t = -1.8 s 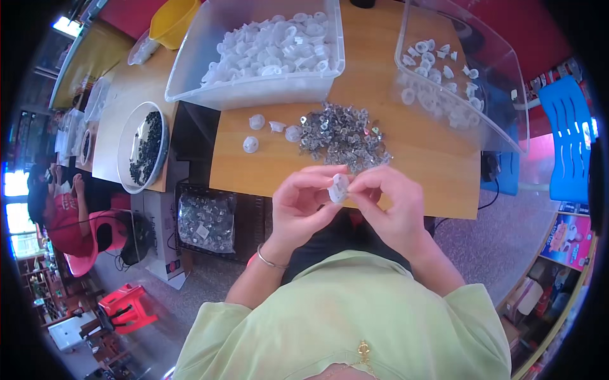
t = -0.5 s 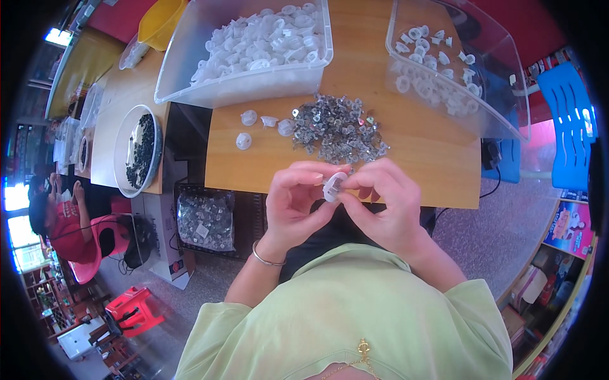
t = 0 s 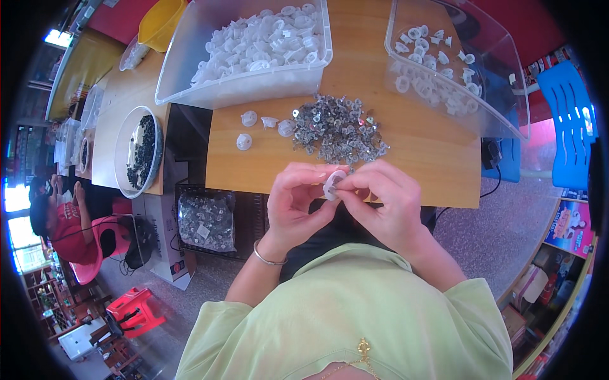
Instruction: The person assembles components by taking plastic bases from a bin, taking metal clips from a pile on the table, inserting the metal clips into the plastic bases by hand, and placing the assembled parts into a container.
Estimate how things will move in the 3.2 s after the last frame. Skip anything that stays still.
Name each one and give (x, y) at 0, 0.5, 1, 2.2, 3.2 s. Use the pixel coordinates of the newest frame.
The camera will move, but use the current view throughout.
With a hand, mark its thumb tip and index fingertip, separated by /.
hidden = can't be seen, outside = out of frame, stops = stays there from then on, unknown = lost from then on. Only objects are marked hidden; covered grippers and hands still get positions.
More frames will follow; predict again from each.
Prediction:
white round plastic base: (333, 184) (334, 189) (336, 187) (335, 168) (337, 168)
left hand: (340, 197)/(327, 173) (340, 201)/(329, 176) (340, 201)/(324, 171) (328, 179)/(328, 165) (332, 177)/(332, 164)
right hand: (345, 189)/(351, 181) (343, 191)/(350, 180) (339, 186)/(346, 168) (347, 175)/(356, 168) (347, 174)/(356, 165)

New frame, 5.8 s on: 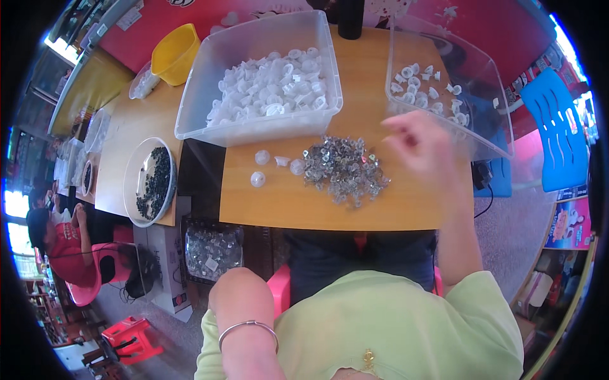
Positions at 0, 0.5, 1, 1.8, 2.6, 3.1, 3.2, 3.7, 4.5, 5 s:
white round plastic base: (282, 161) (282, 161) (282, 161) (282, 161) (311, 190) (340, 199) (343, 202) (357, 210) stops
small metal clip: hidden hidden (389, 175) (396, 167) (399, 173) (389, 171) (387, 172) (393, 186) (379, 202) (382, 204)
right hand: (394, 141)/(393, 119) (388, 180)/(383, 156) (395, 181)/(400, 168) (402, 171)/(406, 166) (405, 174)/(401, 165) (395, 174)/(392, 162) (396, 174)/(391, 164) (397, 185)/(392, 176) (390, 206)/(386, 195) (392, 203)/(388, 198)

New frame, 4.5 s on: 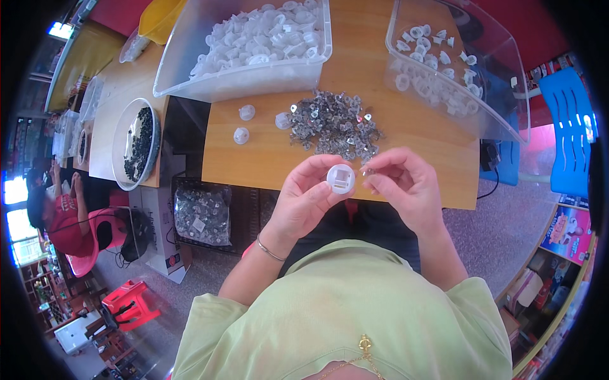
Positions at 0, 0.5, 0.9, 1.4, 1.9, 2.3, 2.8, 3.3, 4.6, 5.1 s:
small metal clip: (364, 170) (367, 173) (366, 180) (369, 177) (368, 185) (365, 182) (360, 186) (352, 187) hidden hidden
left hand: (330, 180)/(333, 161) (337, 188)/(334, 162) (338, 188)/(333, 163) (335, 194)/(336, 165) (337, 198)/(334, 169) (331, 190)/(334, 167) (341, 196)/(347, 167) (345, 197)/(351, 166) (340, 186)/(354, 176) (343, 191)/(345, 170)
right hand: (377, 176)/(373, 163) (379, 173)/(375, 166) (373, 185)/(372, 170) (378, 178)/(378, 166) (373, 185)/(374, 174) (372, 185)/(372, 174) (367, 188)/(368, 177) (360, 189)/(359, 177) (362, 194)/(363, 187) (360, 185)/(363, 180)

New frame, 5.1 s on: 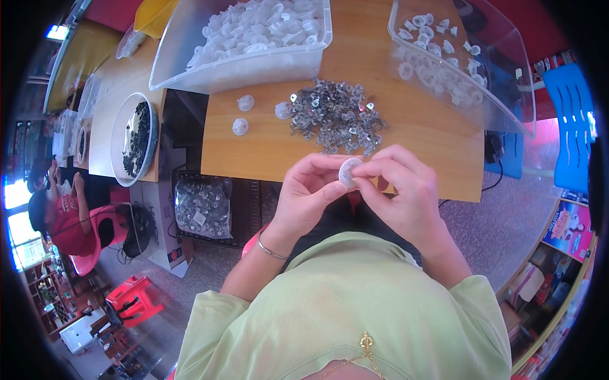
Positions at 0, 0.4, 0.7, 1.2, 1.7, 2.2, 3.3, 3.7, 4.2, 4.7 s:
white round plastic base: (350, 173) (351, 173) (351, 174) (352, 174) (349, 172) (349, 170) (346, 165) (345, 164) (339, 163) (347, 157)
small metal clip: hidden hidden hidden hidden (352, 170) (354, 169) hidden hidden (339, 164) (347, 157)
left hand: (345, 182)/(348, 160) (346, 185)/(347, 163) (349, 190)/(348, 169) (349, 191)/(349, 171) (343, 185)/(341, 166) (346, 188)/(344, 169) (341, 174)/(344, 153) (341, 171)/(344, 152) (332, 164)/(339, 146) (341, 168)/(347, 147)
right hand: (363, 176)/(366, 171) (362, 175)/(367, 171) (362, 176)/(366, 171) (359, 173)/(368, 152) (355, 175)/(359, 154) (355, 174)/(361, 155) (356, 169)/(363, 160) (354, 165)/(361, 162) (354, 167)/(357, 157) (352, 161)/(358, 151)

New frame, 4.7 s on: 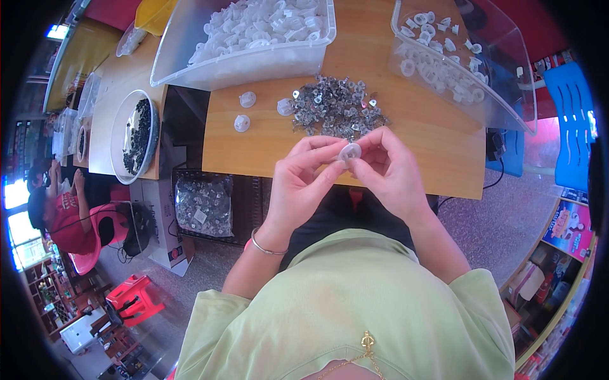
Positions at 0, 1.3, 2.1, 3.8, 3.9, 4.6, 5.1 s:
white round plastic base: (350, 153) (372, 137) hidden hidden hidden hidden hidden
white round plastic base: (242, 123) (242, 123) hidden (329, 159) (328, 159) (335, 161) (342, 163)
small metal clip: hidden hidden (381, 120) (401, 136) (400, 136) (371, 150) (374, 152)
left hand: (344, 164)/(350, 143) (346, 164)/(333, 117) (250, 123)/(247, 118) (319, 166)/(323, 135) (318, 167)/(323, 136) (326, 169)/(328, 139) (336, 174)/(336, 143)
right hand: (355, 157)/(361, 147) (386, 133)/(391, 131) (387, 124)/(390, 114) (413, 132)/(403, 125) (411, 134)/(401, 127) (382, 149)/(371, 142) (387, 147)/(382, 136)

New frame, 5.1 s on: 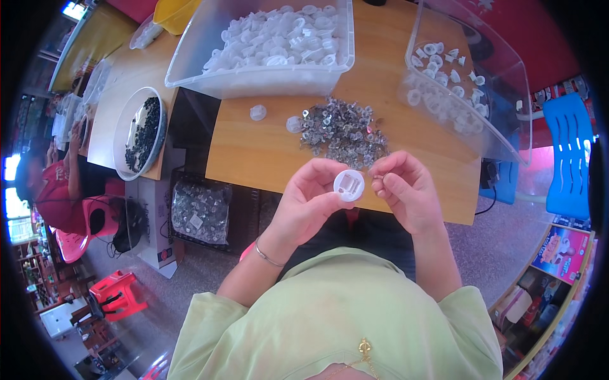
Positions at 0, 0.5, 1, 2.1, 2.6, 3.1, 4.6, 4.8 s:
white round plastic base: (348, 185) (356, 191) (363, 189) (359, 189) (360, 190) (361, 192) (365, 197) (364, 196)
small metal clip: (378, 177) (387, 186) (370, 194) (361, 194) (360, 197) stops
left hand: (341, 195)/(343, 166) (347, 202)/(348, 173) (355, 203)/(353, 174) (349, 202)/(348, 171) (354, 209)/(351, 170) (357, 211)/(352, 180) (360, 215)/(359, 188) (361, 214)/(358, 183)
right hand: (390, 173)/(386, 163) (394, 188)/(400, 182) (378, 194)/(382, 190) (369, 196)/(373, 189) (367, 198)/(373, 191) (366, 199)/(370, 195) stops

